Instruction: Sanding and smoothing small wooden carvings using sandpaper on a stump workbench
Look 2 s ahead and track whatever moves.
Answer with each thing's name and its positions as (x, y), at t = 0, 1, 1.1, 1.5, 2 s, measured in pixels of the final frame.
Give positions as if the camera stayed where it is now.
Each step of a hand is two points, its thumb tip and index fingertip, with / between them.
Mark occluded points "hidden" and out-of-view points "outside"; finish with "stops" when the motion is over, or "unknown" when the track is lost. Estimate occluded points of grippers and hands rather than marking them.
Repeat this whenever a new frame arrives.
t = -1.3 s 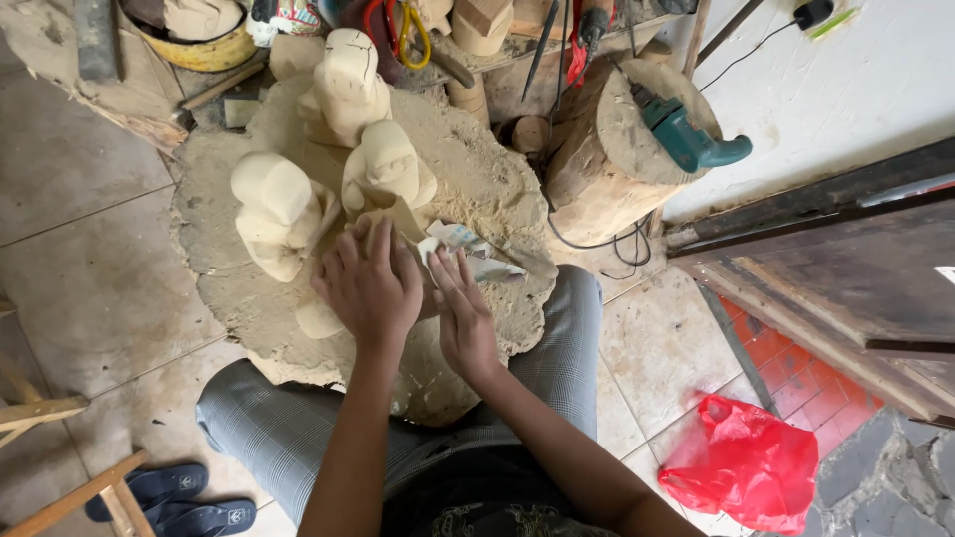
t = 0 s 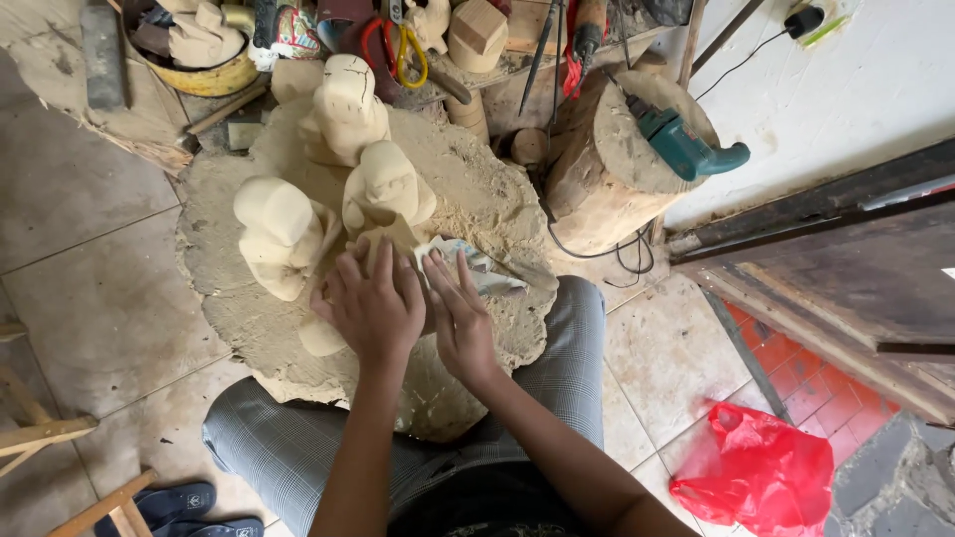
small piece of sandpaper: (425, 265) (419, 242) (435, 273) stops
right hand: (436, 294)/(425, 262) (431, 274)/(422, 242) (444, 305)/(435, 272) stops

